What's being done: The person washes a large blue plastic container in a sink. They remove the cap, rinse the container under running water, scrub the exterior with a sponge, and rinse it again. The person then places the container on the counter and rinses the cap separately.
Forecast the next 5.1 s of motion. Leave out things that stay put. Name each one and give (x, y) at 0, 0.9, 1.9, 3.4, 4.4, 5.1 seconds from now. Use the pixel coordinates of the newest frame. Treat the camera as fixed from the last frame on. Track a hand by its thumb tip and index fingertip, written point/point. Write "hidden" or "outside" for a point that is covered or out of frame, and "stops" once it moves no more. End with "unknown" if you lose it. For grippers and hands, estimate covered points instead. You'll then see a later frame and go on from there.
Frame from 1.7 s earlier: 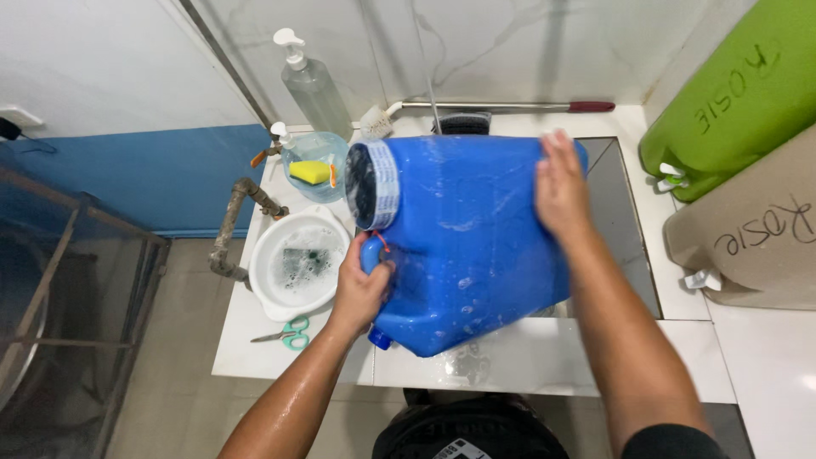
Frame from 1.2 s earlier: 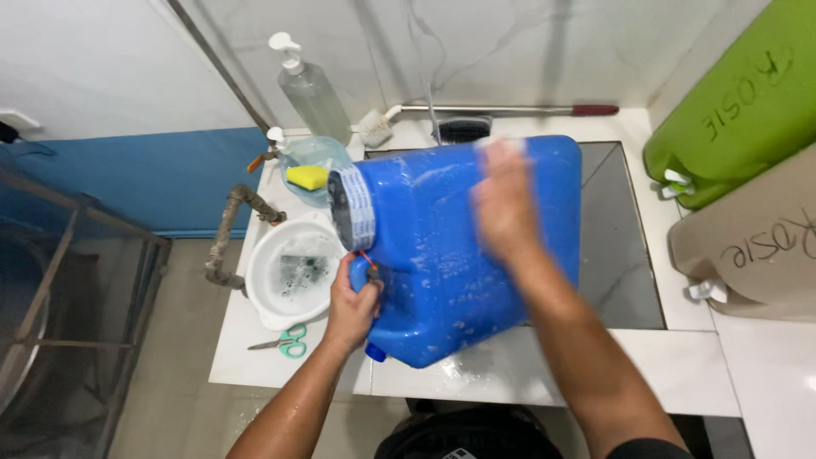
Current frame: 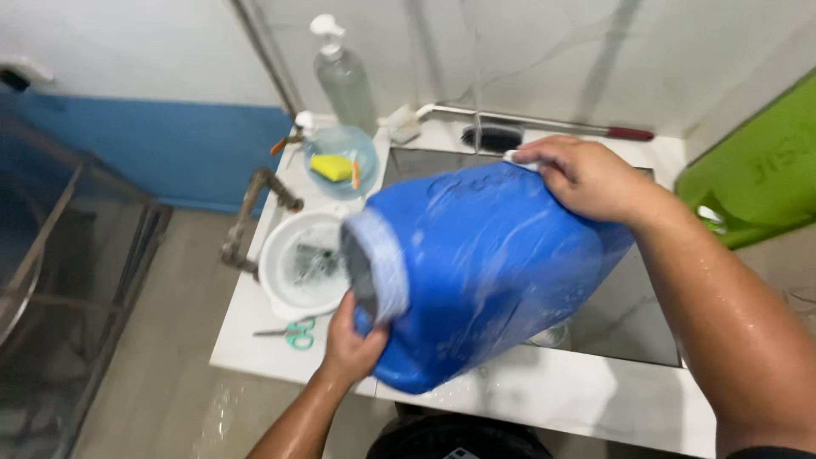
large blue plastic container: (485, 268) (499, 253) (488, 253) (493, 245) (485, 249) (480, 256)
round dark blue cap: (367, 268) (475, 172) (405, 249) (406, 246) (394, 272) (396, 266)
white sponge: (520, 158) (344, 239) stops
left hand: (380, 321)/(374, 286) (503, 212)/(482, 191) (465, 202)/(454, 199) (465, 200)/(450, 183) (455, 234)/(438, 211) (463, 231)/(440, 210)
right hand: (546, 173)/(521, 156) (480, 149)/(470, 145) (461, 132)/(473, 143) (468, 152)/(465, 149) (480, 190)/(469, 177) (466, 188)/(486, 171)

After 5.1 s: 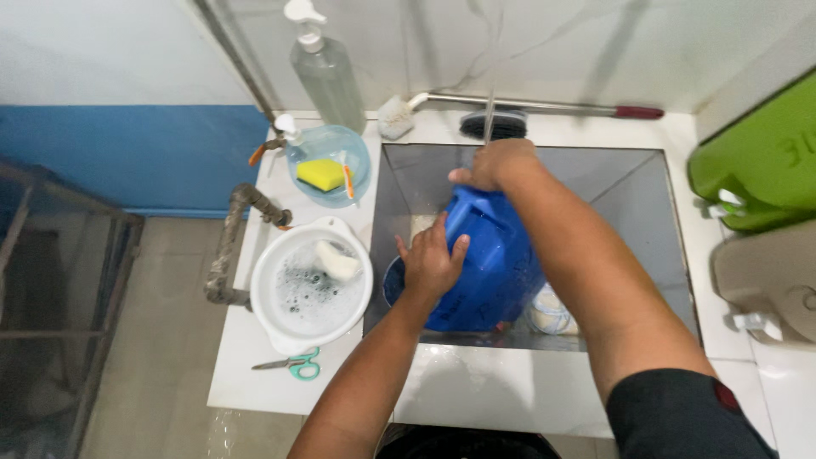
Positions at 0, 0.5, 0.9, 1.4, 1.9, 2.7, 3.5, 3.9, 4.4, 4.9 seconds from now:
large blue plastic container: (485, 261) (501, 234) (525, 242) (487, 260) (505, 266) (502, 252) (509, 248) (508, 252) (567, 252) (593, 277)
round dark blue cap: (395, 280) (424, 188) (475, 163) (430, 201) (439, 211) (375, 354) stops
left hand: (465, 237)/(438, 214) (490, 179)/(484, 161) (511, 196)/(517, 152) (445, 216)/(428, 203) (469, 226)/(431, 199) (425, 355)/(427, 283) (490, 182)/(484, 184) (485, 177)/(482, 189) (507, 162)/(499, 142) (543, 124)/(528, 139)
right hand: (465, 189)/(485, 168) (504, 226)/(529, 207) (527, 217)/(531, 207) (474, 246)/(487, 230) (488, 253)/(502, 231) (491, 234)/(505, 213) (505, 227)/(525, 216) (504, 224)/(522, 211) (635, 272)/(650, 256) (676, 325)/(684, 328)

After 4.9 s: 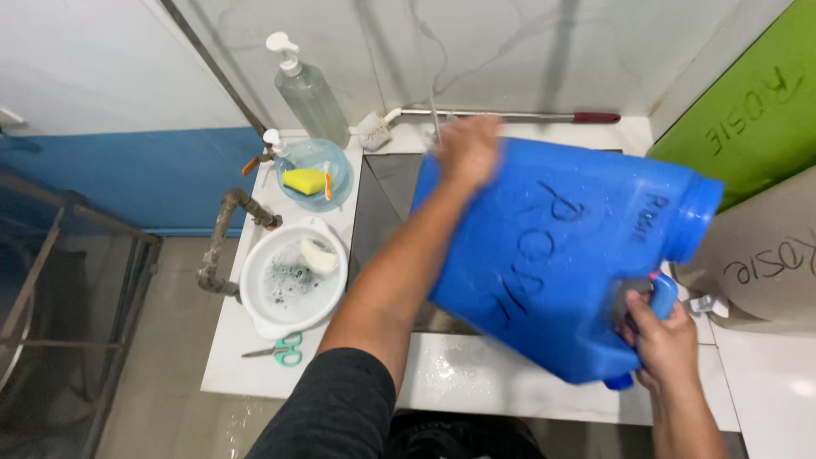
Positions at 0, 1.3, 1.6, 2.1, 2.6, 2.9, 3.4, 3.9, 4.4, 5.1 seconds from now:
large blue plastic container: (555, 255) (457, 250) (456, 248) (452, 249) (472, 246) (467, 244) (469, 260) (480, 250) (458, 253) (431, 97)
left hand: (499, 119)/(490, 135) (414, 213)/(406, 211) (404, 219)/(395, 213) (398, 219)/(387, 217) (474, 230)/(456, 192) (441, 234)/(427, 209) (468, 241)/(436, 220) (493, 283)/(447, 229) (447, 252)/(418, 226) (173, 260)/(260, 231)
right hand: (634, 295)/(641, 297) (431, 156)/(426, 152) (438, 128)/(435, 123) (431, 142)/(429, 140) (428, 140)/(421, 137) (434, 130)/(434, 128) (416, 183)/(445, 187) (456, 165)/(467, 174) (424, 224)/(452, 215) (510, 48)/(514, 56)

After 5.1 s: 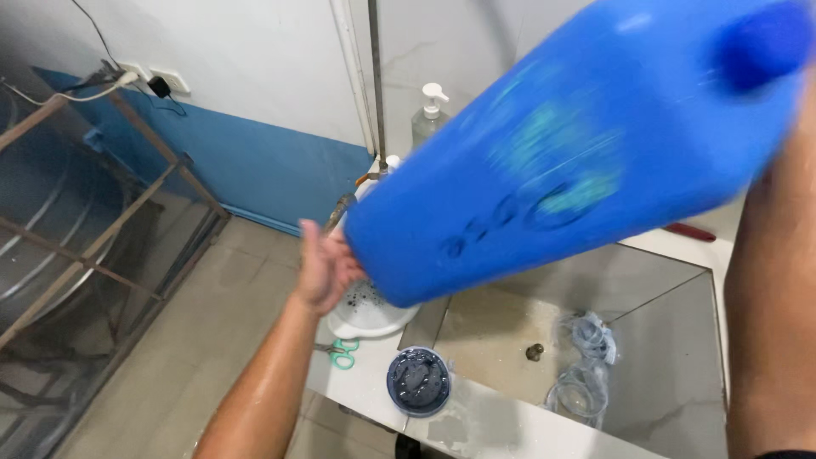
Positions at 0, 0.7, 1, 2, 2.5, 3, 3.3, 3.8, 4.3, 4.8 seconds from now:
large blue plastic container: (561, 159) (634, 188) (637, 244) (521, 296) (529, 292) (528, 303) (530, 303) (576, 159) (553, 209) (631, 225)
left hand: (305, 222)/(370, 223) (475, 234)/(438, 139) (467, 226)/(442, 159) (521, 257)/(508, 243) (572, 286)/(557, 268) (515, 298)/(499, 270) (522, 309)/(502, 275) (425, 239)/(467, 246) (415, 242)/(405, 201) (507, 258)/(475, 162)
right hand: (638, 141)/(634, 148) (528, 255)/(510, 252) (647, 296)/(632, 285) (527, 218)/(519, 214) (528, 199)/(524, 194) (528, 292)/(519, 242) (518, 273)/(519, 249) (629, 87)/(653, 42) (560, 237)/(571, 233) (572, 361)/(589, 345)

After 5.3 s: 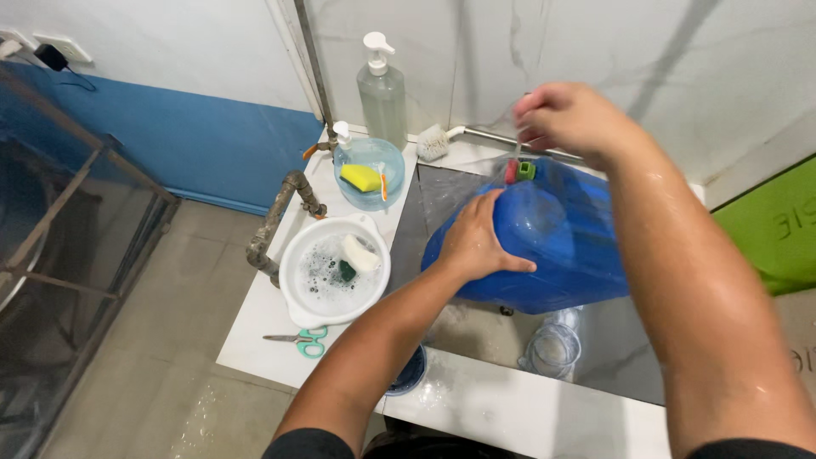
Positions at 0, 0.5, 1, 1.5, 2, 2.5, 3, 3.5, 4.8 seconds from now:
large blue plastic container: (542, 240) (524, 229) (549, 253) (602, 249) (699, 410) outside outside outside hidden
round dark blue cap: (407, 368) (407, 368) (407, 368) (407, 368) (407, 368) (407, 368) (407, 368) (468, 342) (528, 216)
white and blue plastic cap seal: hidden hidden hidden hidden hidden hidden hidden (491, 347) (511, 216)
left hand: (532, 268)/(497, 187) (512, 246)/(465, 176) (516, 270)/(477, 197) (488, 293)/(453, 191) (518, 276)/(534, 234) outside outside (460, 384)/(459, 307) (512, 211)/(515, 215)
right hand: (528, 118)/(519, 116) (513, 122)/(508, 123) (577, 166)/(583, 156) (685, 344)/(637, 349) outside/(773, 456) outside outside (576, 432)/(580, 420) (534, 238)/(546, 231)

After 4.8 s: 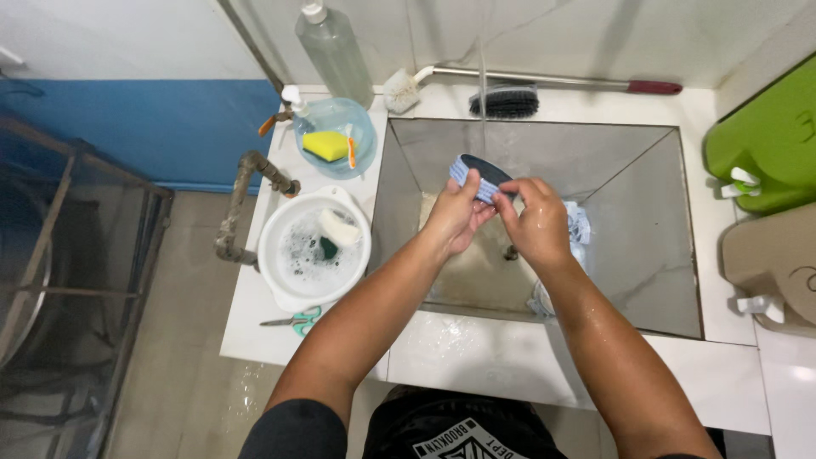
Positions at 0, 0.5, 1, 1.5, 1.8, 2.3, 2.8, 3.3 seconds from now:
round dark blue cap: (483, 177) (435, 186) (437, 173) (444, 166) (448, 190) (437, 199) (521, 127) (474, 148)
white and blue plastic cap seal: (468, 179) (418, 192) (419, 178) (429, 171) (423, 188) (521, 247) stops
left hand: (475, 170)/(480, 173) (430, 197)/(436, 195) (438, 191)/(446, 180) (443, 190)/(452, 181) (431, 179)/(444, 183) (440, 185)/(433, 169) (490, 113)/(501, 116) (436, 261)/(416, 215)
right hand: (494, 199)/(505, 190) (453, 215)/(460, 213) (448, 203)/(454, 186) (455, 202)/(469, 196) (450, 228)/(448, 224) (533, 276)/(526, 258) (531, 149)/(560, 136) (477, 133)/(485, 112)

